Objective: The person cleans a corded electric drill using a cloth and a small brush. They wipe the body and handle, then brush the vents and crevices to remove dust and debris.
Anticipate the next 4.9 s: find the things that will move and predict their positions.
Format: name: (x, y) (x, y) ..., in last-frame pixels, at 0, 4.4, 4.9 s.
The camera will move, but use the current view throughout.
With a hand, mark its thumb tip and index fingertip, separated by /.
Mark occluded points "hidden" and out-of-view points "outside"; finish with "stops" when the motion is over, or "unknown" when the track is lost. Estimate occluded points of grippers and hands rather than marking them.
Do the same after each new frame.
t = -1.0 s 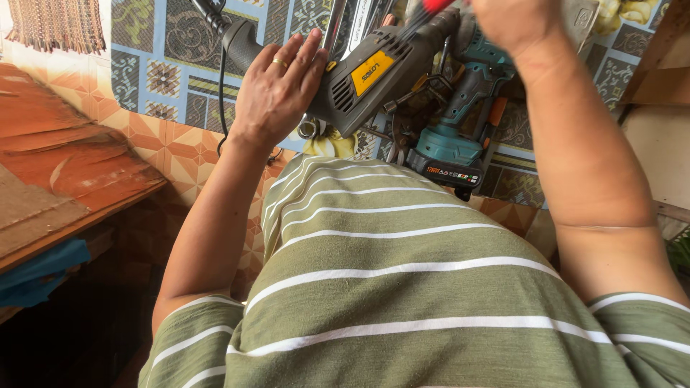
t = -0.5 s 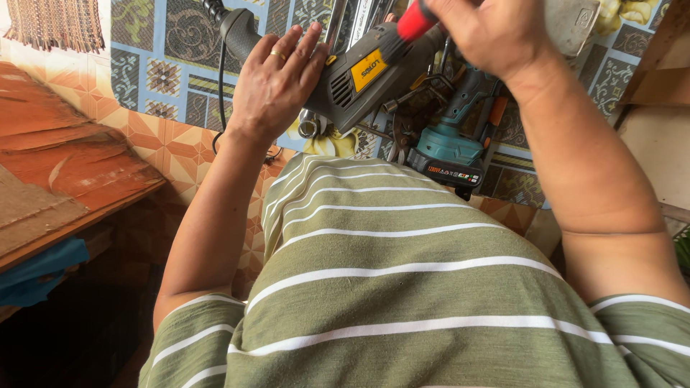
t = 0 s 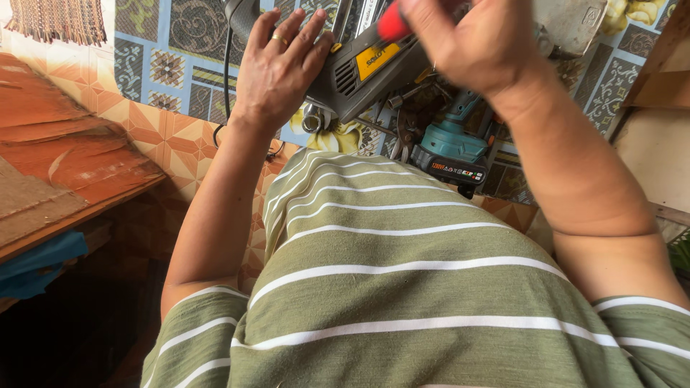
grey and yellow corded drill: (359, 71) (358, 72) (364, 53)
left hand: (309, 61)/(323, 36) (301, 62)/(324, 33) (310, 78)/(326, 32)

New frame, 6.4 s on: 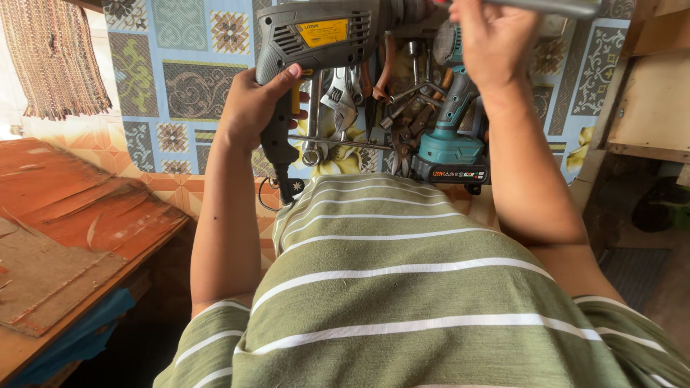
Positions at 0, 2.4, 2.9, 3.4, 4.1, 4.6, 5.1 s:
small brush with red collar and grey handle: (507, 3) (358, 19) (319, 24) (342, 22) (442, 48) (451, 67) (419, 87)
left hand: (297, 69)/(295, 77) (307, 82)/(300, 77) (312, 79)/(305, 78) (314, 80)/(304, 75) (309, 88)/(307, 78) (263, 45)/(304, 66) (266, 40)/(307, 60)
right hand: outside/(457, 9) (357, 1)/(364, 20) outside/(347, 15) (353, 14)/(350, 32) (405, 34)/(407, 37) (424, 49)/(427, 39) (393, 67)/(397, 64)

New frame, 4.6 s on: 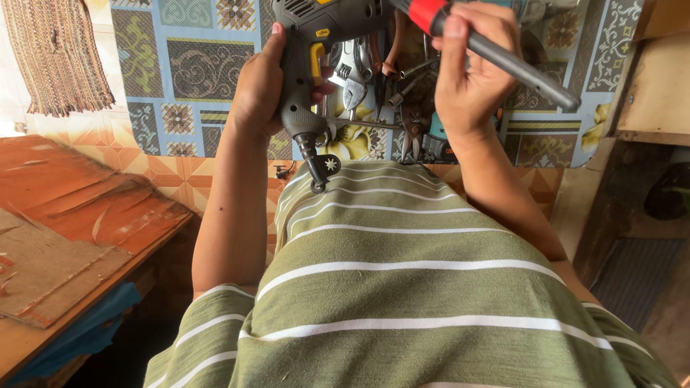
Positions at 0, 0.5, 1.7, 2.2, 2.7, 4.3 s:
grey and yellow corded drill: (309, 22) (309, 22) (309, 17) (316, 11) (320, 14) (324, 18)
small brush with red collar and grey handle: (477, 43) (442, 65) (436, 82) (475, 37) (494, 7) outside
left hand: (276, 25)/(318, 48) (278, 20)/(320, 41) (275, 22)/(311, 38) (277, 22)/(304, 37) (298, 33)/(319, 51) (318, 55)/(310, 53)
right hand: (447, 24)/(451, 13) (415, 43)/(419, 40) (419, 70)/(422, 59) (462, 22)/(462, 17) outside outside

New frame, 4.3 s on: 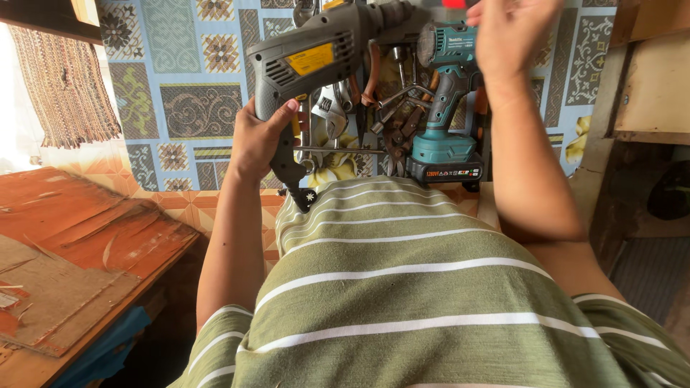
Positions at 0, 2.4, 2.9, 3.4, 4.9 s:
grey and yellow corded drill: (298, 69) (355, 108) (348, 110) (349, 71) (351, 67)
small brush with red collar and grey handle: (457, 3) hidden hidden outside (507, 5)
left hand: (295, 102)/(289, 99) (320, 132)/(320, 119) (316, 136)/(315, 120) (351, 117)/(324, 107) (357, 92)/(349, 100)

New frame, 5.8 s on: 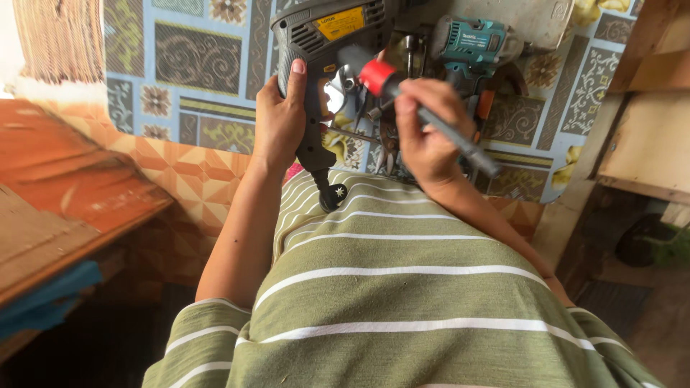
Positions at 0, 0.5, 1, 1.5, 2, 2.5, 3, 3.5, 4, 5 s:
grey and yellow corded drill: (320, 41) (298, 43) (280, 34) (287, 34) (298, 32) (303, 35) (308, 39) (314, 43) (313, 40) (313, 36)
small brush with red collar and grey handle: (415, 106) (423, 96) (359, 115) (319, 130) (362, 103) (402, 75) (415, 66) (421, 66) (437, 61) (491, 30)
left hand: (298, 61)/(309, 84) (274, 57)/(291, 82) (243, 46)/(280, 74) (244, 48)/(284, 73) (257, 48)/(293, 71) (262, 46)/(298, 68) (275, 50)/(290, 68) (315, 76)/(296, 68) (315, 75)/(293, 66) (306, 74)/(289, 64)
right hand: (416, 92)/(425, 84) (407, 92)/(413, 82) (353, 103)/(359, 93) (320, 114)/(329, 108) (354, 85)/(363, 80) (390, 61)/(392, 59) (398, 57)/(401, 54) (410, 55)/(411, 49) (422, 46)/(426, 39) (481, 11)/(479, 11)

